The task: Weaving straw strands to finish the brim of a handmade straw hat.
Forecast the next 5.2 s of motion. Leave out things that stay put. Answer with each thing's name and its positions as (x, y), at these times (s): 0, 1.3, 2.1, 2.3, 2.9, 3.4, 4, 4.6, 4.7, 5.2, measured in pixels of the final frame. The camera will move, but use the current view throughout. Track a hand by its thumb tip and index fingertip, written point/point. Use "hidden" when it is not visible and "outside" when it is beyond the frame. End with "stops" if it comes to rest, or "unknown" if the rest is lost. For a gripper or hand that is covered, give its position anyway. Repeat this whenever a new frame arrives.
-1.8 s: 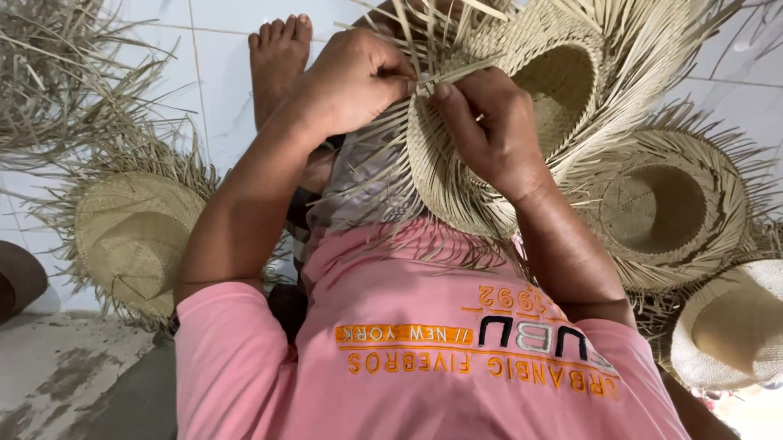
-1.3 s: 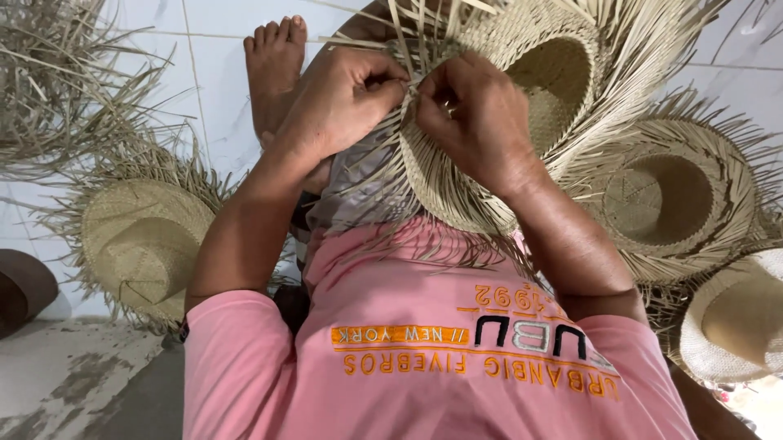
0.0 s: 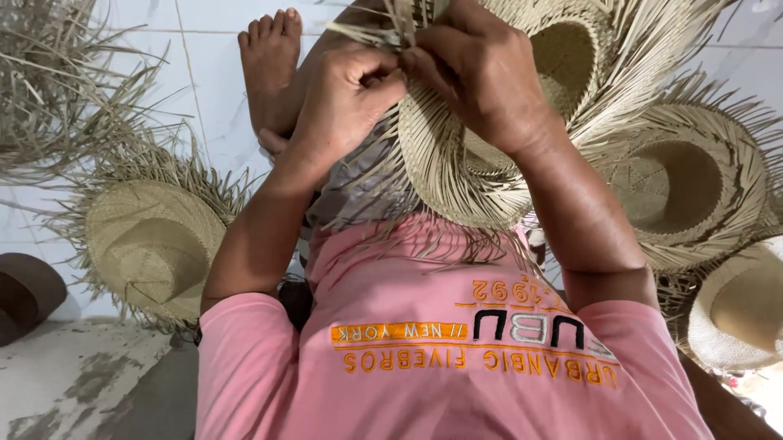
left hand: (401, 85)/(406, 83) (408, 74)/(411, 74) (411, 69)/(409, 74) (417, 70)/(418, 62) (412, 76)/(403, 44) (429, 72)/(430, 67) (416, 65)/(407, 54) (425, 59)/(412, 52) (423, 58)/(412, 61) (413, 80)/(399, 81)
right hand: (413, 57)/(420, 47) (420, 87)/(423, 80) (447, 12)/(456, 2) (446, 61)/(445, 47) (454, 23)/(451, 17) (476, 159)/(486, 165) (421, 83)/(438, 90) (414, 106)/(427, 99) (415, 106)/(428, 96) (412, 101)/(433, 49)

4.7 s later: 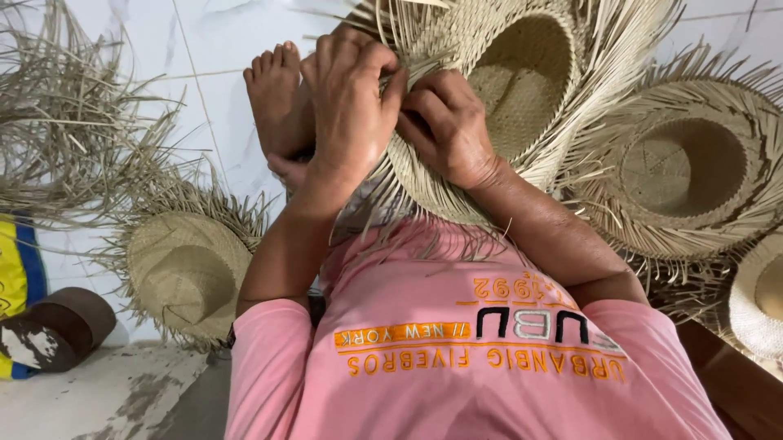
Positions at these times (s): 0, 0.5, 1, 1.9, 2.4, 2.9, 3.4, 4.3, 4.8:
unfinished straw hat with long loose strands: (511, 86) (509, 83) (507, 83) (508, 81) (508, 84) (503, 83) (503, 84) (499, 82) (494, 82)
left hand: (400, 69)/(388, 74) (393, 91)/(378, 94) (272, 179)/(264, 187) (358, 100)/(348, 95) (267, 117)/(252, 103) (361, 100)/(362, 87) (282, 128)/(283, 129) (362, 101)/(364, 97) (216, 231)/(211, 234)
right hand: (395, 115)/(405, 104) (392, 111)/(404, 60) (391, 108)/(403, 64) (387, 110)/(405, 59) (388, 109)/(404, 64) (388, 112)/(408, 63) (390, 111)/(408, 64) (383, 105)/(380, 83) (387, 107)/(384, 90)

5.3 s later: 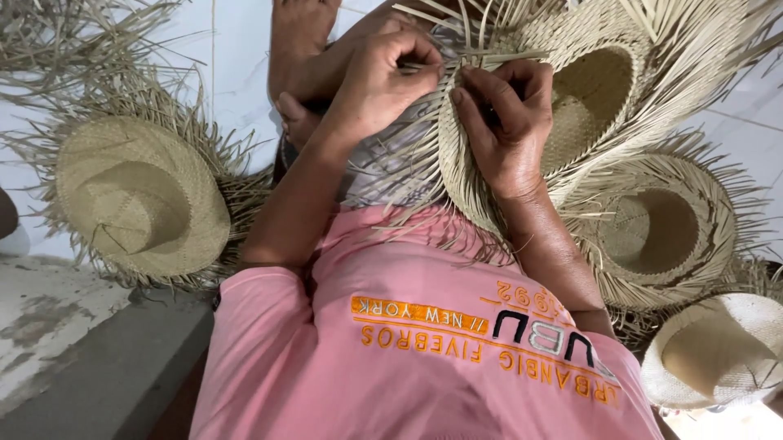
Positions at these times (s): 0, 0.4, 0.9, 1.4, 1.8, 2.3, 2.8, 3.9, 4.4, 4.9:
left hand: (441, 79)/(437, 73) (400, 108)/(396, 105) (425, 92)/(415, 84) (475, 60)/(460, 60) (448, 94)/(449, 93) (430, 92)/(436, 101) (432, 83)/(440, 81) (436, 92)/(438, 87) (439, 73)/(445, 62) (444, 77)/(450, 73)
right hand: (457, 93)/(465, 73) (457, 92)/(467, 75) (458, 96)/(467, 76) (459, 104)/(466, 89) (446, 135)/(453, 115) (462, 107)/(453, 102) (445, 102)/(466, 94) (480, 77)/(486, 73) (466, 95)/(468, 71) (465, 99)/(457, 78)

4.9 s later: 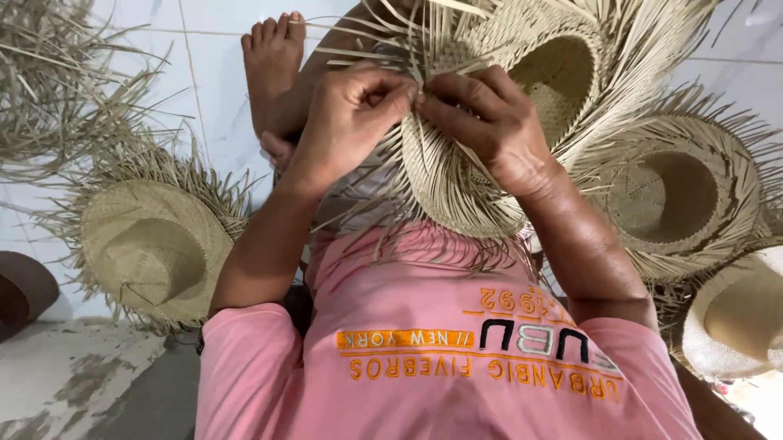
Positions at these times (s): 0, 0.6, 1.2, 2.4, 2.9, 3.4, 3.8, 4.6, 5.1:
left hand: (409, 97)/(413, 93) (412, 93)/(410, 89) (417, 90)/(419, 84) (430, 88)/(433, 72) (430, 86)/(432, 69) (431, 87)/(429, 73) (427, 88)/(430, 83) (431, 92)/(421, 60) (434, 90)/(437, 67)
right hand: (433, 116)/(420, 97) (407, 67)/(401, 41) (441, 119)/(432, 101) (433, 85)/(444, 54) (436, 78)/(450, 59) (435, 77)/(439, 65) (468, 78)/(460, 68) (457, 89)/(443, 58) (450, 87)/(444, 64)

